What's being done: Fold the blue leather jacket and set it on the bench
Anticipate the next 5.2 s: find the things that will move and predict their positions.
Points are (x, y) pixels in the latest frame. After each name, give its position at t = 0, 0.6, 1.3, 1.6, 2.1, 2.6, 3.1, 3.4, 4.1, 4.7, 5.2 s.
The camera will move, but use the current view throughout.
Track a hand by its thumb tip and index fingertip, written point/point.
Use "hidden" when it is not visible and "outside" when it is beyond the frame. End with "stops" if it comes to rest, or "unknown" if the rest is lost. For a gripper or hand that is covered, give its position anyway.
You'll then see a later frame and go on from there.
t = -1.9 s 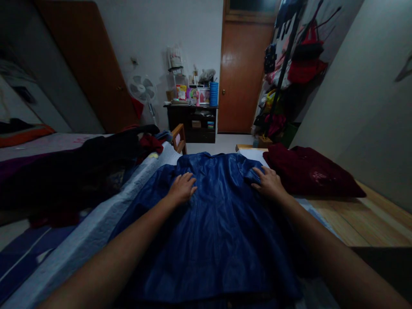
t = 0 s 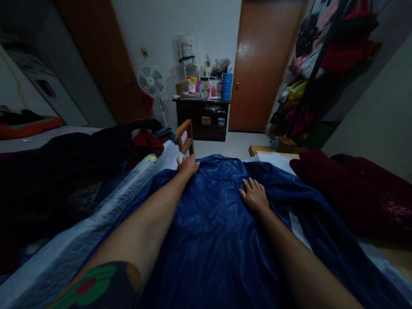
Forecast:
blue leather jacket: (218, 233) (220, 236) (218, 228) (217, 226) (217, 225) stops
left hand: (198, 163)/(195, 157) (206, 180)/(202, 175) (193, 155)/(194, 155) (193, 161)/(193, 161) (210, 172)/(205, 163) unknown

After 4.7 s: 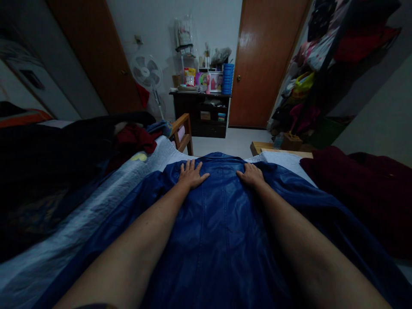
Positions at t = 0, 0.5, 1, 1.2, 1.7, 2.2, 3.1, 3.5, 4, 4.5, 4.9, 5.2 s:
blue leather jacket: (218, 230) (216, 231) (217, 230) (218, 230) (218, 230) (218, 229) (218, 230) (218, 231) (218, 236) (216, 261) (215, 285) (214, 294)
right hand: (238, 171)/(244, 167) (218, 170)/(219, 163) unknown

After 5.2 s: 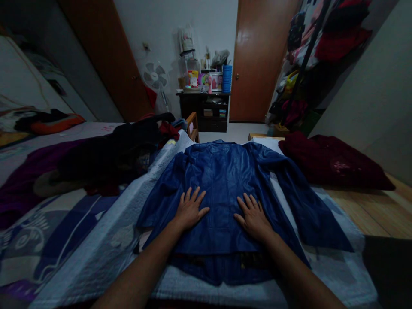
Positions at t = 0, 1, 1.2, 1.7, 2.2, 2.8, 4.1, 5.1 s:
left hand: (208, 207)/(205, 192) (209, 258)/(215, 233) (204, 250)/(213, 243) (213, 249)/(214, 244) (254, 242)/(254, 218) (246, 251)/(253, 228) (241, 259)/(247, 255) (256, 225)/(256, 208)
right hand: (235, 213)/(238, 198) (261, 230)/(257, 212) (262, 238)/(263, 214) (287, 233)/(287, 225) (292, 240)/(296, 239) (307, 240)/(302, 237) (291, 231)/(291, 224) (300, 221)/(298, 220)

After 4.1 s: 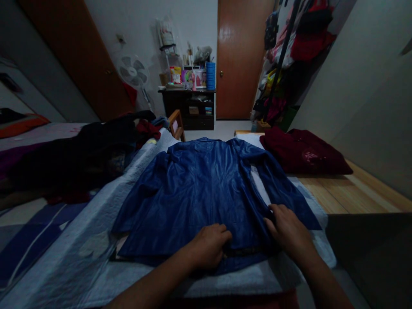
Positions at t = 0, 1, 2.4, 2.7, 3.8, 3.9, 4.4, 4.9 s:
left hand: (223, 249)/(228, 245) (237, 216)/(238, 200) (251, 209)/(252, 188) (252, 211)/(253, 190) (208, 173)/(205, 163) (208, 174)/(205, 165) (212, 160)/(209, 157) (217, 167)/(215, 159)
right hand: (267, 217)/(268, 211) (275, 208)/(275, 207) (249, 157)/(256, 150) (250, 158)/(257, 150) (215, 154)/(221, 149) (217, 153)/(222, 148) (221, 156)/(226, 151) (225, 147)/(226, 146)

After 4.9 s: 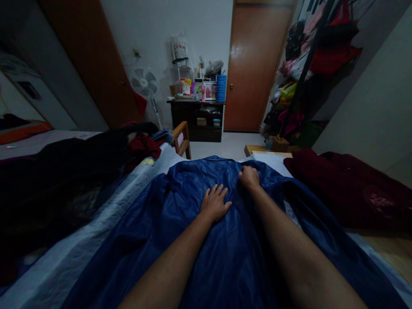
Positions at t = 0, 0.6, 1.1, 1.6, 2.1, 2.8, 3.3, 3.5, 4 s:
left hand: (231, 203)/(228, 189) (231, 203)/(228, 189) (227, 204)/(225, 186) (228, 203)/(224, 186) (228, 203)/(220, 181) (236, 188)/(236, 180) (247, 191)/(242, 177) unknown
right hand: (241, 173)/(242, 171) (246, 177)/(245, 173) (235, 205)/(233, 201) (237, 207)/(232, 193) (261, 190)/(254, 191) (270, 178)/(271, 175) (268, 173)/(269, 172) (269, 172)/(271, 171) (245, 173)/(243, 165)

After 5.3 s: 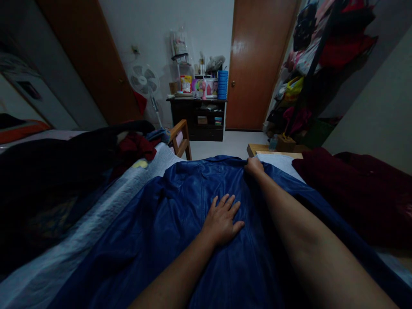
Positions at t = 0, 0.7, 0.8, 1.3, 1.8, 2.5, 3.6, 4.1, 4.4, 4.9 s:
blue leather jacket: (214, 233) (215, 235) (215, 235) (214, 239) (208, 243) (209, 233) (211, 229) (213, 229) (212, 230) (213, 235)
right hand: (245, 166)/(246, 164) (237, 172)/(246, 166) (237, 172)/(246, 167) (232, 172)/(240, 165) (191, 187)/(194, 177) (190, 187)/(193, 181) (203, 181)/(202, 169) (206, 179)/(205, 173) (202, 183)/(207, 175) (226, 181)/(231, 174)

